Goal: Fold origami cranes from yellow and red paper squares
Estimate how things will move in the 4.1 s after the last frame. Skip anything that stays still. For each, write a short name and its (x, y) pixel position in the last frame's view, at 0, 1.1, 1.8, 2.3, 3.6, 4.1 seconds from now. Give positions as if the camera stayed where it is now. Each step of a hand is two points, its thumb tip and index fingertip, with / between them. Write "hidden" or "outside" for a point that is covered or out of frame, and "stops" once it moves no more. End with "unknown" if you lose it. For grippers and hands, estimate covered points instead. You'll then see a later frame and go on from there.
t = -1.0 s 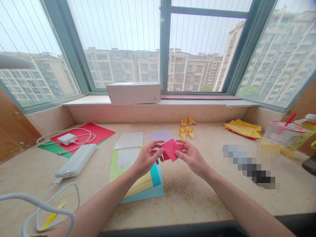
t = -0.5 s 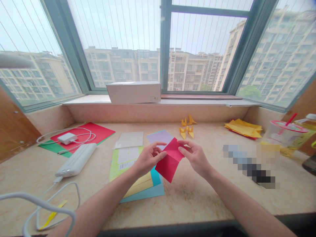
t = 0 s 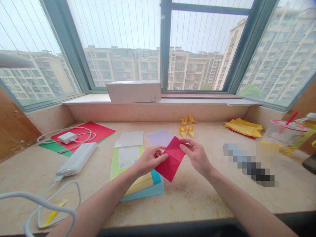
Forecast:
red origami paper: (171, 159) (167, 156) (173, 157) (170, 158) (172, 147) (172, 150)
left hand: (170, 156)/(170, 151) (169, 152)/(168, 154) (171, 157)/(167, 164) (169, 153)/(167, 164) (169, 154)/(171, 145) (168, 153)/(169, 147)
right hand: (180, 145)/(179, 142) (177, 152)/(168, 155) (178, 149)/(173, 149) (175, 154)/(173, 147) (180, 147)/(177, 144) (178, 150)/(175, 147)

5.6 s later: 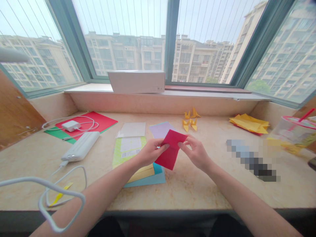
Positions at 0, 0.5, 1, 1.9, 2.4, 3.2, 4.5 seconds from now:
red origami paper: (171, 149) (170, 154) (171, 150) (180, 159) (184, 166) (178, 151) (177, 147)
left hand: (172, 146)/(175, 147) (173, 146)/(175, 145) (170, 141)/(173, 145) (179, 154)/(177, 164) (181, 160)/(177, 172) (175, 145)/(171, 154) (174, 144)/(172, 143)
right hand: (178, 143)/(177, 143) (179, 146)/(178, 146) (185, 137)/(181, 130) (181, 140)/(179, 140) (185, 139)/(183, 144) (180, 139)/(178, 145) (177, 142)/(177, 139)

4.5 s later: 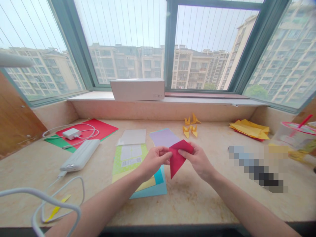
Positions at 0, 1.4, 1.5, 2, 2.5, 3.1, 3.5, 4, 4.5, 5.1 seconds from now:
red origami paper: (179, 155) (177, 155) (181, 158) (185, 167) (186, 168) (177, 151) (180, 153) (179, 154) (176, 150) (171, 151)
left hand: (175, 153)/(173, 151) (173, 151)/(171, 153) (177, 157)/(174, 159) (181, 165)/(176, 170) (182, 166)/(175, 170) (175, 154)/(173, 157) (175, 156)/(173, 161) (174, 151)/(171, 160) (169, 149)/(166, 146) (174, 153)/(174, 150)
right hand: (179, 151)/(179, 147) (180, 148)/(176, 147) (182, 146)/(178, 149) (184, 146)/(181, 146) (190, 142)/(185, 147) (178, 151)/(173, 151) (181, 148)/(178, 151) (180, 150)/(176, 151) (179, 149)/(175, 146) (174, 156)/(171, 149)

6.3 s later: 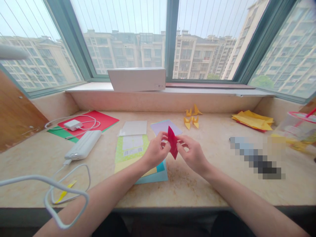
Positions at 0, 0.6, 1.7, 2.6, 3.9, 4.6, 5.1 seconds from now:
red origami paper: (172, 142) (175, 142) (174, 148) (186, 150) (181, 157) (185, 148) (186, 148)
left hand: (172, 143)/(172, 138) (172, 142)/(179, 134) (171, 145)/(173, 134) (175, 150)/(185, 139) (179, 142)/(179, 146) (174, 137)/(179, 142) (177, 141)/(179, 142)
right hand: (177, 144)/(172, 138) (175, 142)/(174, 130) (182, 146)/(174, 139) (180, 144)/(179, 139) (180, 149)/(177, 144) (182, 146)/(180, 141) (181, 145)/(178, 140)

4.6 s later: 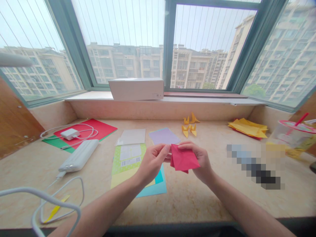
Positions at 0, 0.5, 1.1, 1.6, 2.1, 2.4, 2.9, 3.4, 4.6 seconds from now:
red origami paper: (184, 158) (185, 157) (186, 156) (184, 153) (182, 154) (177, 151) (181, 162) (182, 167) (185, 165)
left hand: (173, 146)/(178, 151) (176, 150)/(178, 151) (179, 154)/(178, 151) (178, 159)/(178, 150) (177, 159)/(175, 155) (173, 151)/(171, 152) (177, 165)/(173, 166) (178, 163)/(176, 163) (175, 157)/(174, 169)
right hand: (180, 156)/(178, 150) (180, 155)/(177, 150) (180, 153)/(177, 148) (178, 156)/(176, 159) (175, 160)/(178, 137) (181, 155)/(187, 132) (187, 160)/(178, 143) (177, 163)/(175, 151) (182, 159)/(184, 158)

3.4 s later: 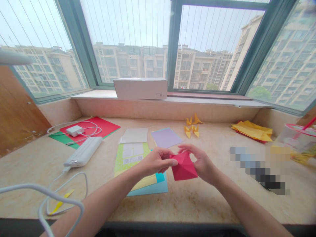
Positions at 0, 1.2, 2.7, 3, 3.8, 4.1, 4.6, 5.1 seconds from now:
red origami paper: (184, 167) (187, 165) (175, 155) (176, 153) (174, 156) (175, 155) (175, 149) (175, 148)
left hand: (180, 163)/(178, 163) (178, 156)/(176, 168) (178, 153)/(176, 156) (179, 155)/(178, 156) (175, 149)/(172, 158) (173, 147)/(171, 159) (170, 143)/(165, 157) (170, 143)/(167, 139)
right hand: (179, 163)/(178, 150) (184, 159)/(187, 158) (183, 148)/(179, 147) (183, 148)/(180, 150) (180, 150)/(178, 153) (181, 150)/(178, 153) (183, 148)/(181, 153) (182, 148)/(180, 145)

